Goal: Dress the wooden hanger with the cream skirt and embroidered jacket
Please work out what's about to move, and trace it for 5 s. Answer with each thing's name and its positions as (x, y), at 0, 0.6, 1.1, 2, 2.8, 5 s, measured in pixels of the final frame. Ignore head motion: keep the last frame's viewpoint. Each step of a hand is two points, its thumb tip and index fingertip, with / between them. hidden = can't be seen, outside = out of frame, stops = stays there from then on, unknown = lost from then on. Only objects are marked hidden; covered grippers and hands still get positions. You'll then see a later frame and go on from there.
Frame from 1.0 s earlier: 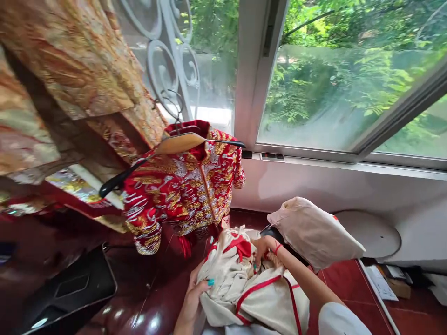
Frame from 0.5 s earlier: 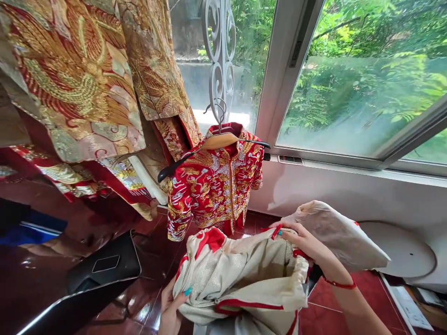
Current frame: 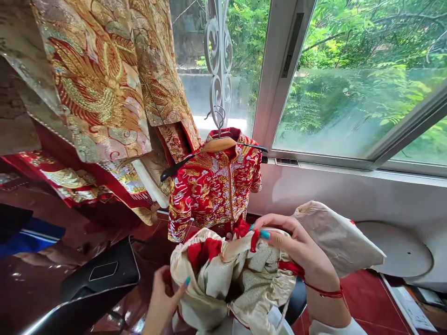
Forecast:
cream skirt with red trim: (236, 279) (245, 247) (266, 225) (237, 215) (227, 208) (250, 205)
left hand: (186, 281)/(171, 264) (200, 256)/(201, 249) unknown
right hand: (259, 233)/(251, 234) (260, 197)/(255, 194) (261, 186)/(256, 186) (266, 175)/(255, 160) (251, 156)/(246, 144) (256, 153)/(247, 144)

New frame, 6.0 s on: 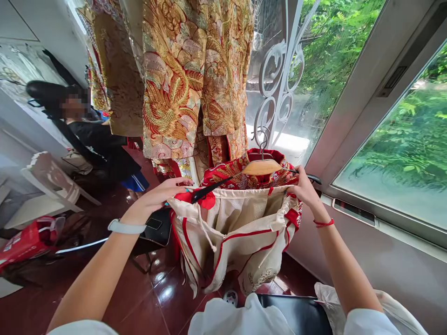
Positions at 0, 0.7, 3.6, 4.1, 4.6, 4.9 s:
cream skirt with red trim: (234, 234) (237, 232) (251, 229) (252, 232) (258, 227) (259, 232)
left hand: (194, 190)/(194, 185) (201, 174)/(204, 172) (222, 176)/(228, 172) (222, 179)/(229, 171) (228, 184)/(234, 172) (226, 183)/(232, 170)
right hand: (288, 190)/(291, 176) (289, 198)/(287, 178) (327, 196)/(328, 197) (341, 190)/(341, 190) unknown

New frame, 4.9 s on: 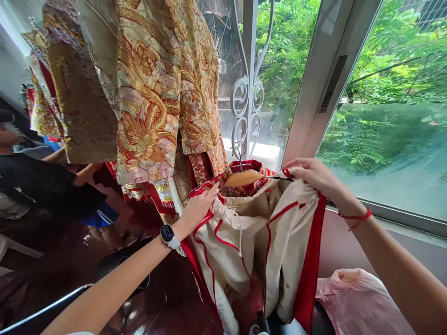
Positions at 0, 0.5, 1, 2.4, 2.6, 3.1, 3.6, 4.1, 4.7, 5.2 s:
cream skirt with red trim: (251, 240) (242, 241) (242, 229) (233, 237) (232, 238) (229, 233) (232, 227) (236, 236) (229, 231) (229, 239)
wooden hanger with black arms: (243, 178) (240, 178) (239, 177) (235, 179) (233, 178) (232, 175) (238, 176) stops
left hand: (212, 198)/(217, 184) (212, 193)/(211, 193) (211, 194)/(210, 195) (211, 183)/(211, 182) (211, 182)/(211, 182) (211, 177)/(212, 179) (207, 199)/(193, 191) (202, 183)/(200, 190) (169, 158)/(167, 164) (225, 196)/(223, 201)
right hand: (292, 175)/(283, 172) (283, 195)/(279, 180) (282, 158)/(270, 156) (250, 171)/(250, 160) (236, 163)/(233, 149) (239, 159)/(237, 149) (272, 207)/(279, 190) (286, 190)/(281, 183) (289, 195)/(283, 188) (286, 196)/(280, 188)

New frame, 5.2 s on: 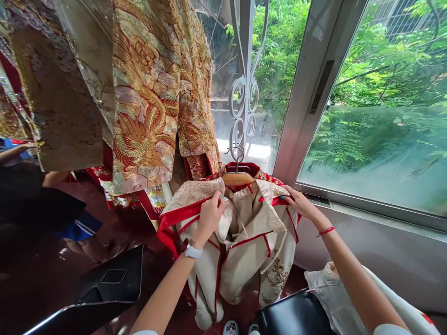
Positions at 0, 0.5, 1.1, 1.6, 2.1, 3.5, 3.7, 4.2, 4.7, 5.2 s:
cream skirt with red trim: (230, 242) (228, 235) (229, 237) (229, 238) (229, 234) (237, 245) (239, 240) (237, 248) (240, 246) (246, 246)
left hand: (224, 198)/(223, 204) (237, 230)/(234, 216) unknown
right hand: (283, 196)/(276, 188) (286, 200)/(288, 185) (256, 261)/(251, 256) (251, 247)/(246, 247) (256, 259)/(250, 258) (252, 247)/(248, 247) (255, 241)/(250, 243) (250, 210)/(246, 215) (284, 193)/(280, 185) (289, 179)/(284, 183)

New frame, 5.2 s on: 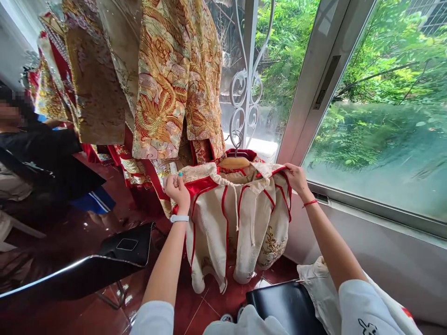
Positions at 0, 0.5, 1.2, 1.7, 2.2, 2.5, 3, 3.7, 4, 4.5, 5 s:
left hand: (178, 176)/(180, 181) (186, 193)/(179, 188) (203, 201)/(200, 186) (242, 222)/(245, 230) unknown
right hand: (283, 169)/(279, 172) (282, 186)/(281, 173) (297, 189)/(292, 177) (248, 200)/(242, 208) (244, 195)/(240, 193) (243, 190)/(242, 189) (245, 192)/(243, 188) (243, 201)/(246, 208) (242, 199)/(249, 205) (268, 166)/(268, 174) (253, 162)/(259, 161)

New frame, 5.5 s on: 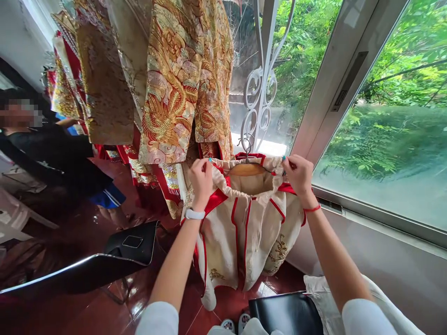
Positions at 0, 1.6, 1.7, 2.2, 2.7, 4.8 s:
left hand: (209, 164)/(213, 166) (242, 220)/(238, 211) (250, 220)/(246, 214) (260, 246)/(262, 252) (243, 312)/(243, 334) (241, 207)/(236, 219)
right hand: (284, 162)/(288, 174) (272, 206)/(270, 200) (266, 207)/(262, 208) (246, 206)/(244, 216) (234, 192)/(238, 194) (244, 183)/(236, 198)

